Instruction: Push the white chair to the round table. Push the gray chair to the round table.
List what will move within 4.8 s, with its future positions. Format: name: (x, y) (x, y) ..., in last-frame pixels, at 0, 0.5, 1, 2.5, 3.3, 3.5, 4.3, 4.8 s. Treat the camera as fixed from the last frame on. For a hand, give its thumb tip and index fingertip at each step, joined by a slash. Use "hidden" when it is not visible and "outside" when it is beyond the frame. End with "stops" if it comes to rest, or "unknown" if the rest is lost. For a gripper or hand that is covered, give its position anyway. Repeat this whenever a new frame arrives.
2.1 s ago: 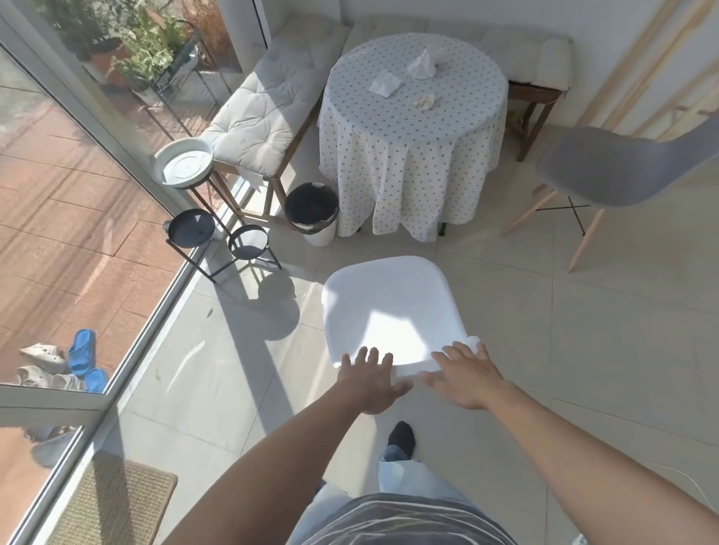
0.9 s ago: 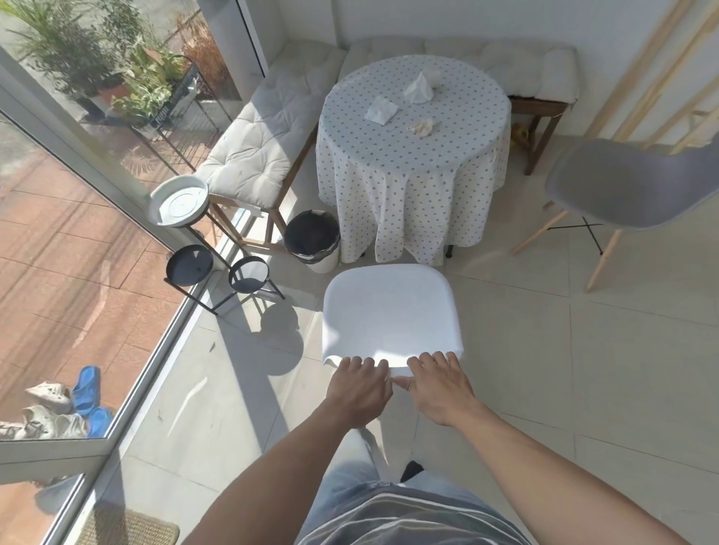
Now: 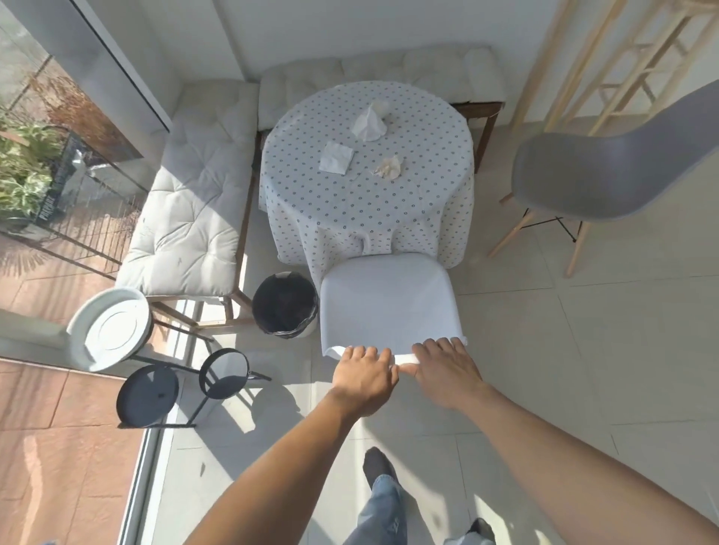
white chair: (390, 309) (384, 278) (383, 272) hidden (453, 249) stops
left hand: (393, 365)/(381, 361) (383, 313)/(373, 316) (383, 300)/(373, 303) outside/(701, 88) (669, 38)/(640, 32) (660, 39)/(626, 36) (698, 82)/(659, 86) outside/(691, 106)
right hand: (415, 366)/(421, 355) (400, 314)/(414, 308) (406, 303)/(421, 293) outside (708, 24)/(699, 18) (694, 24)/(678, 20) outside/(695, 58) outside/(703, 81)

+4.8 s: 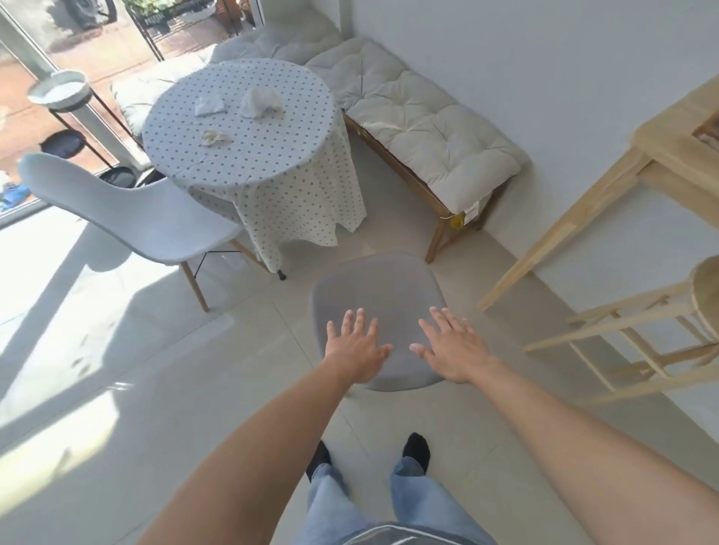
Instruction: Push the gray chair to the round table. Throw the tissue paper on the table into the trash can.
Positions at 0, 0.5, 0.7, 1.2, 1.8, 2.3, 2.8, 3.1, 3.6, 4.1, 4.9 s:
gray chair: (382, 318) (388, 322) (389, 322) (388, 320) (368, 281) (342, 247) (327, 220) (324, 212) (321, 209) (318, 204) (314, 208)
left hand: (387, 343)/(372, 316) (418, 393)/(397, 365) (418, 389)/(397, 368) (425, 380)/(397, 372) (405, 314)/(381, 317) (373, 263)/(352, 269) (360, 221)/(341, 231) (356, 209)/(337, 219) (353, 205)/(335, 216) (349, 198)/(332, 210) (310, 176)/(289, 182)
right hand: (415, 343)/(424, 318) (432, 385)/(432, 361) (432, 384)/(433, 366) (431, 376)/(431, 363) (412, 309)/(411, 301) (380, 258)/(379, 252) (365, 215)/(363, 213) (360, 203)/(360, 203) (357, 200)/(357, 200) (353, 194)/(352, 194) (333, 169)/(332, 164)

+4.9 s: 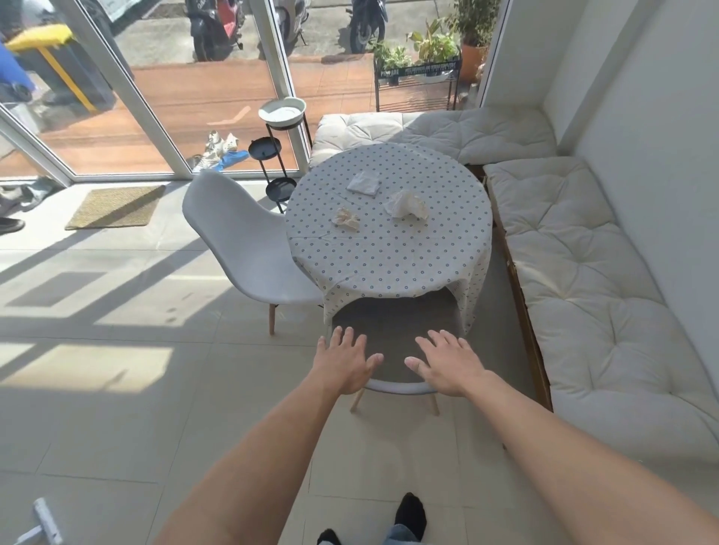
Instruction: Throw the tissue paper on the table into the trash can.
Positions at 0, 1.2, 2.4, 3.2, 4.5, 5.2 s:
flat folded white tissue: (364, 183) (364, 183) (364, 183) (367, 182) (287, 148) (287, 153)
large crumpled white tissue: (407, 205) (407, 205) (398, 200) (390, 188) (310, 154) (292, 160)
left hand: (378, 352)/(359, 333) (291, 225)/(292, 210) (344, 226)/(356, 218) (358, 179)/(368, 179) (269, 139)/(277, 143) (272, 144)/(277, 147)
right hand: (409, 356)/(421, 337) (331, 236)/(352, 227) (383, 206)/(393, 198) (391, 191)/(390, 188) (306, 154)/(309, 150) (293, 157)/(296, 155)

